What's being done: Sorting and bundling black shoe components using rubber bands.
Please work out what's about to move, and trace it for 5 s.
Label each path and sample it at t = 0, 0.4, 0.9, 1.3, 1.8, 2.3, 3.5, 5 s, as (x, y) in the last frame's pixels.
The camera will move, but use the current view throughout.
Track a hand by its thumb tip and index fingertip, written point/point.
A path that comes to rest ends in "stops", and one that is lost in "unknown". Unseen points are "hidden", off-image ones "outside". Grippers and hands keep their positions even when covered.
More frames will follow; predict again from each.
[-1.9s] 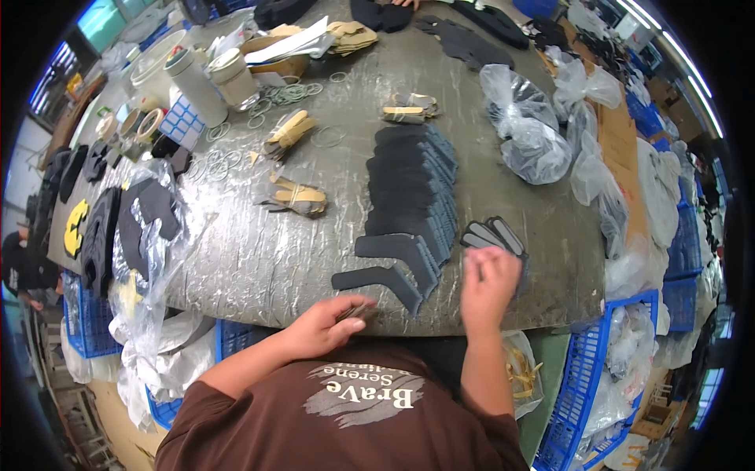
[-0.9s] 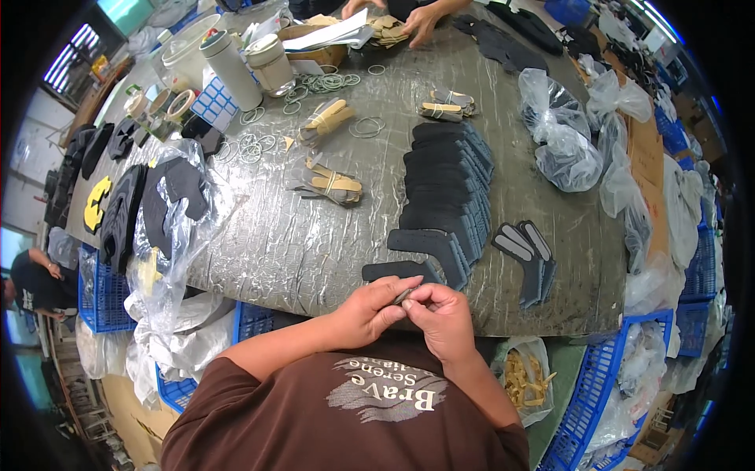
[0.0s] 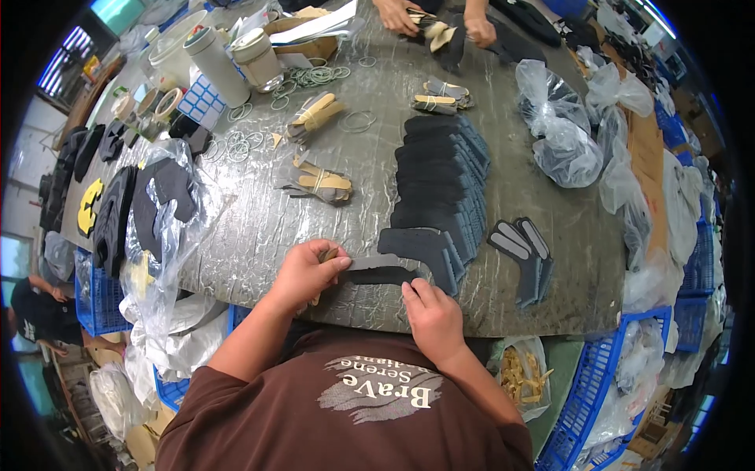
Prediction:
black L-shaped shoe piece: (396, 277) (400, 278) (397, 279) (434, 286) (523, 259) (523, 259) (523, 259) hidden
black L-shaped shoe piece: (422, 244) (422, 244) (422, 244) (422, 244) (418, 263) hidden (405, 283) (520, 267)
grey adhesive strip: (375, 261) (380, 274) (378, 274) (415, 282) (506, 244) (506, 244) (506, 244) hidden
grey adhesive strip: hidden hidden hidden hidden hidden (393, 296) (386, 273) (511, 253)
bunch of paper-backed grey strips: (322, 277) (333, 276) (347, 275) (360, 273) (366, 329) (384, 299) hidden hidden
left hand: (345, 261)/(344, 261) (359, 270)/(357, 269) (357, 270)/(354, 265) (376, 278)/(375, 271) (377, 334)/(400, 315) (388, 312)/(409, 278) (359, 268)/(357, 269) (402, 336)/(407, 270)
right hand: (410, 304)/(407, 287) (409, 307)/(406, 289) (407, 308)/(405, 296) (453, 293)/(457, 283) (423, 269)/(432, 234) (400, 301)/(398, 299) (422, 296)/(422, 289) (423, 302)/(421, 296)

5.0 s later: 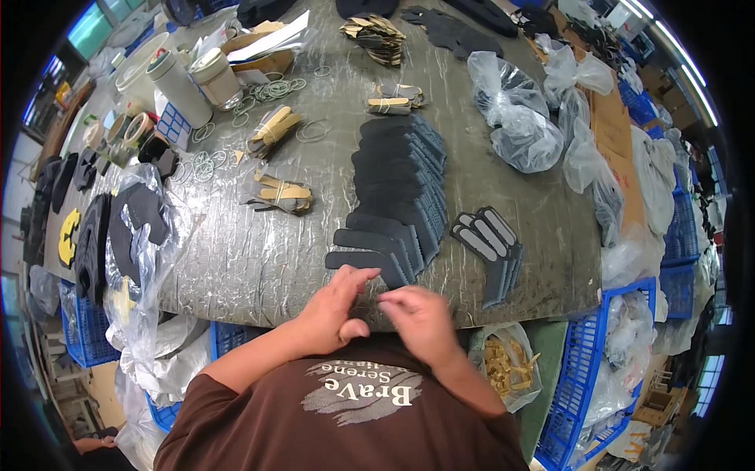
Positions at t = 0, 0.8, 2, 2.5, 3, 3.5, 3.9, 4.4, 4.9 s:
black L-shaped shoe piece: (372, 261) (372, 261) (371, 282) (440, 270) (486, 257) stops
black L-shaped shoe piece: hidden hidden hidden hidden hidden (334, 279) (334, 279) (376, 285) (371, 285)
grey adhesive strip: hidden hidden (354, 278) (421, 259) (475, 245) stops
grey adhesive strip: hidden hidden hidden hidden hidden hidden (370, 283) (354, 282) (355, 282)
wad of tan backing paper: hidden (403, 300) hidden (474, 289) (457, 292) (439, 294) (424, 296) hidden hidden
left hand: (374, 337)/(374, 272) (357, 290)/(352, 284) (332, 276)/(328, 280) (363, 259)/(367, 239) (386, 316)/(384, 255) (379, 324)/(386, 270) (346, 295)/(344, 292) (332, 282)/(330, 283) (333, 281)/(329, 283)
right hand: (393, 301)/(391, 296) (409, 279)/(406, 280) (383, 308)/(380, 299) (451, 280)/(457, 269) (383, 304)/(379, 296) (367, 307)/(363, 309) (428, 279)/(430, 281) (384, 311)/(380, 299) (384, 310)/(382, 303)

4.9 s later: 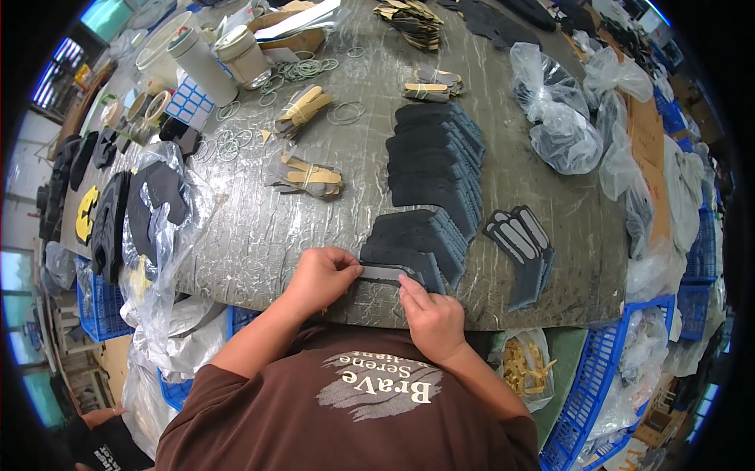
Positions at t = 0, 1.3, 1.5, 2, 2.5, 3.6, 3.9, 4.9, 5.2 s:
black L-shaped shoe piece: (398, 278) (511, 259) (511, 259) (511, 259) (511, 259) hidden hidden hidden hidden
black L-shaped shoe piece: hidden hidden hidden (411, 267) (409, 291) (519, 262) (511, 260) stops
grey adhesive strip: (381, 273) (501, 246) (501, 246) (501, 246) (501, 246) hidden hidden hidden hidden
grey adhesive strip: hidden hidden hidden (395, 276) (385, 281) (508, 249) (498, 246) stops
grey adhesive strip: hidden hidden hidden hidden hidden hidden hidden (407, 323) (385, 265)
wad of tan backing paper: hidden hidden hidden hidden hidden hidden hidden (416, 326) (469, 279)
left hand: (358, 270)/(354, 272) (411, 343)/(419, 260) (410, 336)/(421, 266) (373, 270)/(370, 271) (363, 273)/(360, 275) (396, 267)/(406, 245) (405, 321)/(415, 259) (396, 300)/(405, 290) (360, 265)/(357, 268)
right hand: (408, 303)/(406, 296) (393, 301)/(390, 302) (395, 299)/(390, 305) (457, 269)/(463, 272) (413, 314)/(407, 303) (529, 271)/(530, 261) (416, 302)/(414, 295) (410, 292)/(405, 293) (461, 273)/(461, 273)

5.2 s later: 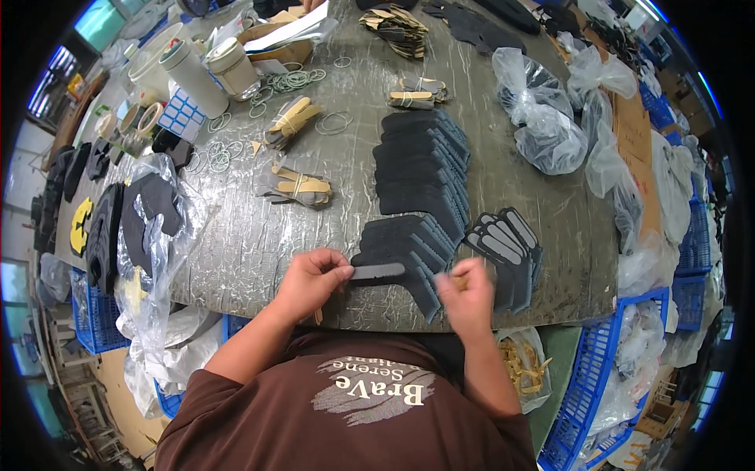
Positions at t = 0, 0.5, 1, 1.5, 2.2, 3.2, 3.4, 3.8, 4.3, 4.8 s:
black L-shaped shoe piece: (405, 280) (396, 281) (410, 279) (500, 261) (500, 261) (500, 261) (500, 261) (500, 261) hidden hidden
black L-shaped shoe piece: hidden hidden hidden hidden hidden (396, 267) (395, 268) (417, 273) (499, 263) (499, 263)
grey adhesive strip: (376, 271) (380, 275) (390, 274) (485, 249) (485, 249) (485, 249) (485, 249) (485, 249) hidden hidden
grey adhesive strip: hidden hidden hidden hidden (399, 298) (378, 265) (378, 265) (394, 270) (484, 252) (484, 252)
bunch of paper-backed grey strips: (319, 313) hidden hidden hidden hidden (329, 314) hidden hidden hidden (364, 303)
wad of tan backing paper: (459, 281) hidden hidden hidden (412, 309) hidden hidden hidden hidden hidden
left hand: (351, 271)/(349, 274) (357, 273)/(354, 277) (358, 273)/(352, 274) (425, 341)/(430, 269) (382, 293)/(385, 285) (355, 270)/(351, 275) (353, 270)/(348, 272) (362, 274)/(359, 272) (377, 291)/(389, 268) (360, 312)/(384, 287)
right hand: (451, 277)/(451, 277) (414, 299)/(410, 293) (422, 288)/(422, 279) (403, 309)/(404, 304) (415, 289)/(411, 291) (410, 287)/(409, 283) (409, 286)/(408, 280) (431, 274)/(434, 261) (557, 353)/(560, 350) (441, 306)/(439, 301)

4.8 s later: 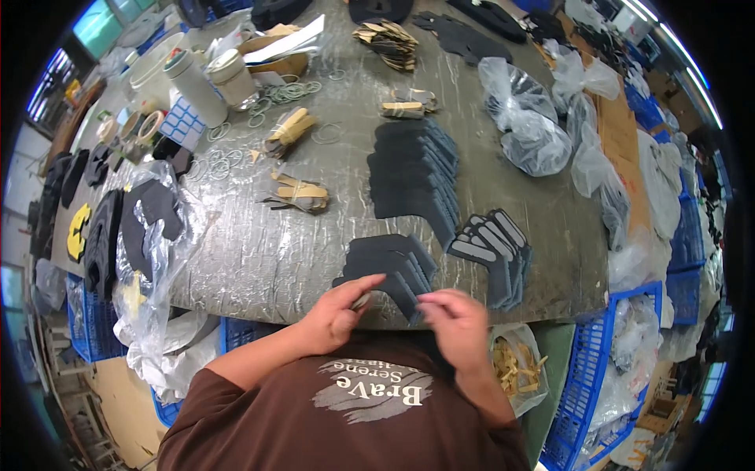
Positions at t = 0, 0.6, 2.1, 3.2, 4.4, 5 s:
black L-shaped shoe piece: (390, 286) (390, 286) (378, 288) (486, 264) stops
grey adhesive strip: hidden (369, 299) (361, 285) (471, 252) stops
grey adhesive strip: hidden hidden hidden (380, 295) (391, 321) (371, 277)
bunch of paper-backed grey strips: (360, 303) (362, 308) (333, 281) hidden hidden hidden
left hand: (356, 311)/(379, 288) (380, 325)/(384, 275) (335, 285)/(332, 283) (390, 336)/(394, 269) (380, 305)/(385, 291) (346, 276)/(342, 281)
right hand: (434, 305)/(432, 300) (376, 304)/(374, 305) (393, 305)/(394, 303) (379, 298)/(377, 300) (391, 296)/(387, 298) (401, 304)/(398, 295)

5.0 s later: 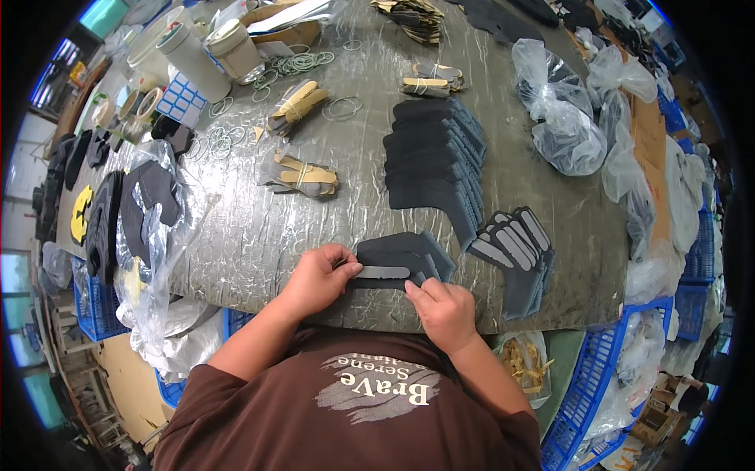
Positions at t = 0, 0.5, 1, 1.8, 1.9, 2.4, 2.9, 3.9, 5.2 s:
black L-shaped shoe piece: (400, 280) (399, 282) (408, 281) (517, 237) (517, 237) (517, 237) (517, 237) (517, 237) hidden
black L-shaped shoe piece: hidden hidden hidden hidden hidden (391, 269) (391, 269) (409, 260) (543, 252)
grey adhesive strip: (382, 272) (382, 278) (387, 275) (506, 223) (506, 223) (506, 223) (506, 223) (506, 223) hidden
grey adhesive strip: hidden hidden hidden hidden hidden hidden (396, 332) (390, 258) (527, 243)
wad of tan backing paper: hidden hidden hidden hidden hidden (411, 298) (407, 320) hidden hidden
left hand: (356, 267)/(351, 272) (356, 273)/(351, 274) (356, 274)/(351, 271) (400, 322)/(399, 246) (408, 336)/(407, 250) (397, 331)/(412, 262) (378, 311)/(372, 302) (364, 258)/(361, 259) (407, 345)/(414, 238)
right hand: (412, 299)/(410, 290) (411, 298)/(412, 294) (415, 294)/(419, 289) (427, 279)/(425, 272) (390, 297)/(387, 293) (383, 301)/(382, 302) (415, 300)/(415, 302) (415, 288)/(415, 282) (389, 293)/(386, 288)

